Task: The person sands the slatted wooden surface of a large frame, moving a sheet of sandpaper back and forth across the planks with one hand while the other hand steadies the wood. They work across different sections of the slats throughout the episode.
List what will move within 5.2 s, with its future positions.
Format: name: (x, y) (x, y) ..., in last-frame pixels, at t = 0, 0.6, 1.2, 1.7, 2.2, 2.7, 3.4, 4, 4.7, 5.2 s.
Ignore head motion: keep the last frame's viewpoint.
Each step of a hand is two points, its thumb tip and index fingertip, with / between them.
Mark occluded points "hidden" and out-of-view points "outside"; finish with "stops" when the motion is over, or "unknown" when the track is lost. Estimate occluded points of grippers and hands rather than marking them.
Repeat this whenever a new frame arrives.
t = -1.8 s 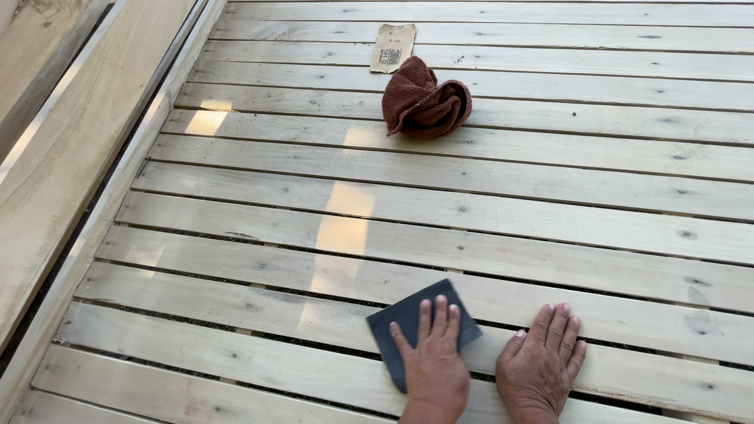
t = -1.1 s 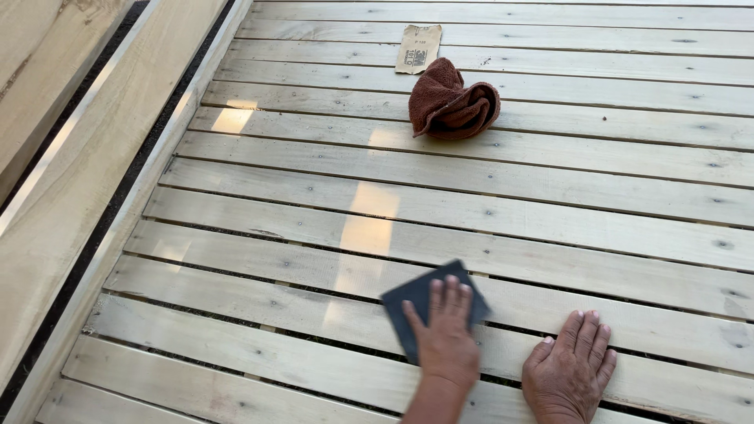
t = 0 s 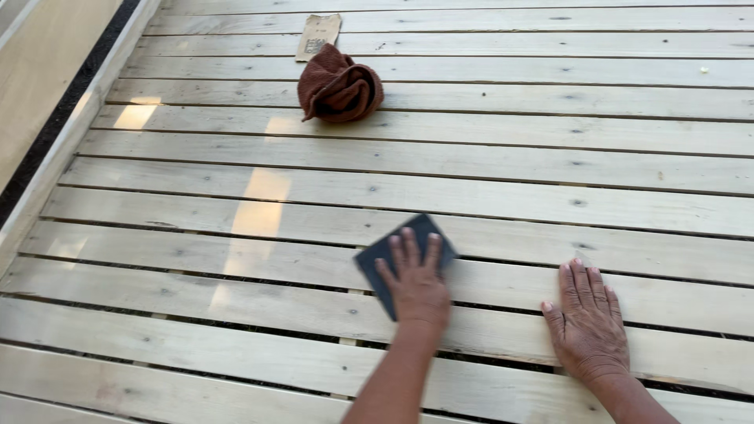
dark gray sandpaper sheet: (404, 260) (512, 307) (549, 303) (551, 292) (549, 280) (542, 263) (545, 288) (512, 325) (491, 240) (539, 240)
left hand: (437, 272)/(432, 233) (535, 323)/(536, 271) (598, 336)/(580, 288) (589, 309)/(583, 268) (581, 296)/(578, 257) (574, 282)/(573, 245) (570, 311)/(572, 265) (537, 351)/(542, 305) (520, 247)/(521, 219) (558, 259)/(573, 227)
right hand: (547, 304)/(569, 264) (642, 309)/(687, 279) (647, 317)/(693, 286) (650, 320)/(697, 288) (645, 319)/(691, 287) (645, 319)/(691, 289) (644, 318)/(688, 288) (644, 319)/(687, 289) (653, 286)/(694, 255) (636, 266)/(701, 253)

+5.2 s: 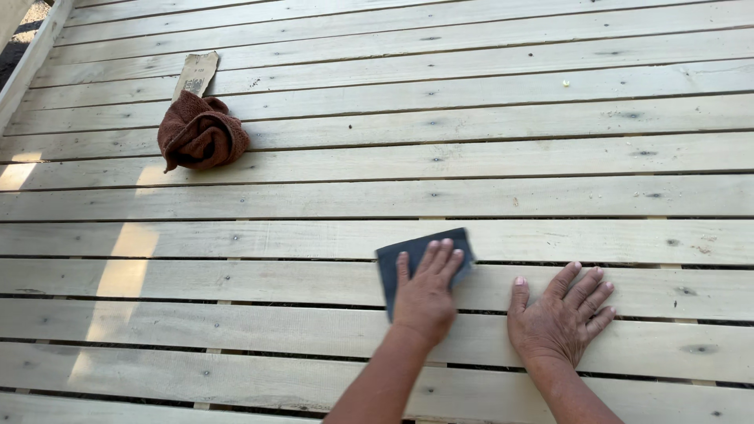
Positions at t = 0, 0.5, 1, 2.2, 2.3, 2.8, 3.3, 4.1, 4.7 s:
dark gray sandpaper sheet: (423, 266) (450, 258) (361, 246) (309, 274) (306, 252) (288, 250) (414, 256) (314, 236) (282, 247)
left hand: (439, 285)/(456, 250) (470, 275)/(472, 235) (397, 240)/(385, 211) (344, 274)/(339, 245) (340, 252)/(334, 226) (317, 251)/(314, 226) (441, 269)/(449, 237) (345, 236)/(342, 206) (312, 244)/(308, 214)

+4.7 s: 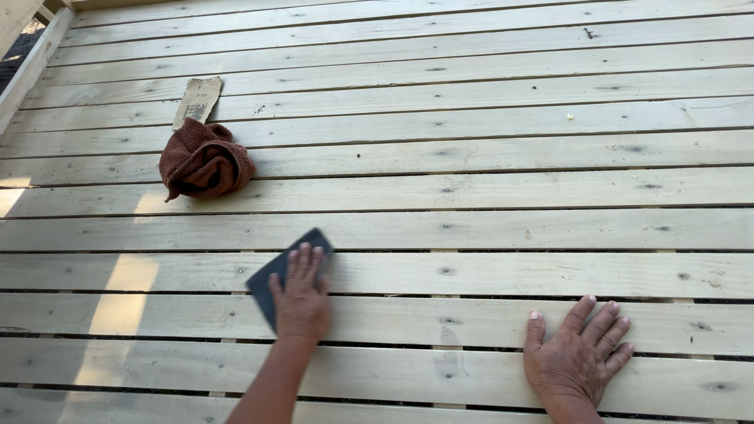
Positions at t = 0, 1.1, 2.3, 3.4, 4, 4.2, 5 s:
dark gray sandpaper sheet: (290, 277) (462, 286) (665, 292) (502, 305) (506, 283) (511, 294) (508, 289)
left hand: (321, 273)/(316, 242) (490, 300)/(486, 266) (709, 317)/(696, 268) (528, 303)/(513, 263) (534, 298)/(529, 252) (536, 306)/(530, 261) (532, 306)/(525, 258)
right hand: (538, 315)/(596, 299) (522, 324)/(519, 286) (729, 327)/outside stops

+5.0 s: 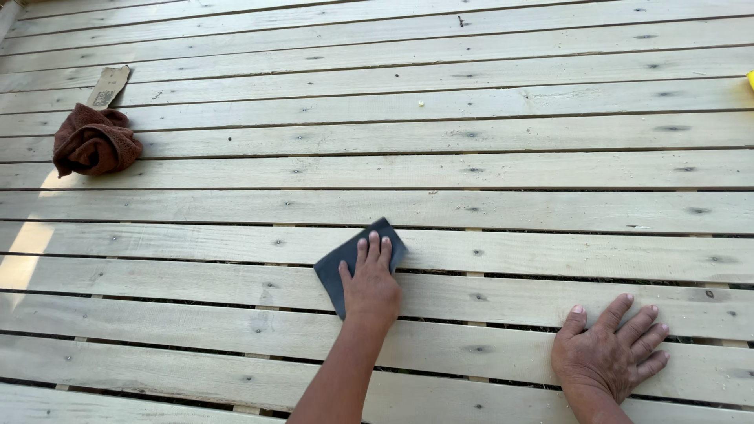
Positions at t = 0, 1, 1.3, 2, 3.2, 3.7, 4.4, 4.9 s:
dark gray sandpaper sheet: (360, 265) (367, 288) (372, 252) (416, 268) (345, 279) (360, 263) (365, 243) (345, 243)
left hand: (378, 281)/(384, 238) (387, 298)/(393, 255) (408, 255)/(401, 220) (437, 281)/(442, 238) (380, 291)/(368, 254) (369, 285)/(383, 252) (370, 268)/(386, 270) (354, 270)/(367, 272)
right hand: (576, 311)/(631, 297) (575, 313)/(630, 299) (576, 311)/(631, 298) (577, 312)/(632, 300) (591, 311)/(648, 297) (599, 306)/(657, 290) (484, 300)/(527, 277) (481, 303)/(524, 279)

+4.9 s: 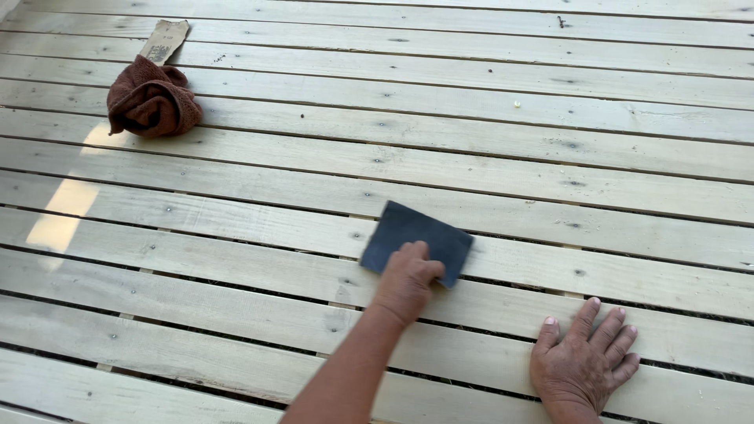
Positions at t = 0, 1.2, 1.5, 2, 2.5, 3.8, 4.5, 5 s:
dark gray sandpaper sheet: (417, 244) (263, 252) (303, 253) (300, 280) (430, 297) (525, 269) (482, 250) (622, 296)
left hand: (424, 274)/(440, 277) (287, 266)/(288, 239) (338, 254)/(332, 227) (336, 279)/(327, 246) (461, 312)/(462, 268) (554, 282)/(559, 237) (523, 248)/(511, 219) (654, 316)/(663, 278)
right hand: (550, 323)/(600, 303) (547, 319)/(596, 300) (541, 316)/(590, 297) (639, 323)/(677, 292) (704, 358)/(737, 322) (741, 386)/outside (744, 390)/outside (753, 389)/outside

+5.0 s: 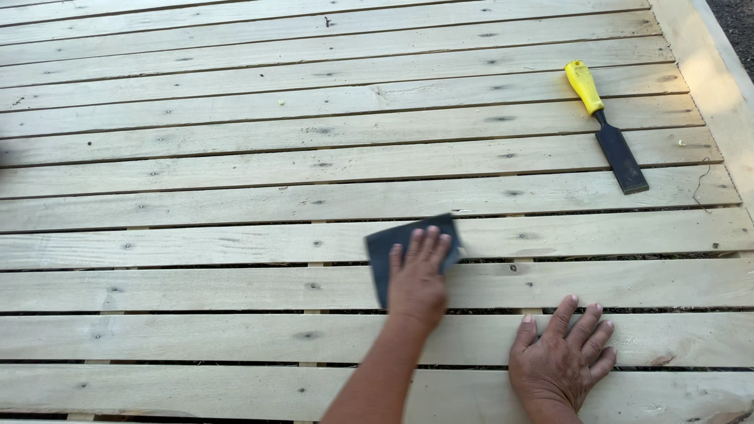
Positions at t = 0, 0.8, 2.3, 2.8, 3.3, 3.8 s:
dark gray sandpaper sheet: (411, 257) (289, 279) (470, 301) (391, 286) (404, 280) (383, 281)
left hand: (436, 270)/(444, 234) (328, 271)/(319, 243) (490, 321)/(500, 279) (417, 309)/(416, 262) (401, 324)/(422, 303) (389, 315)/(399, 317)

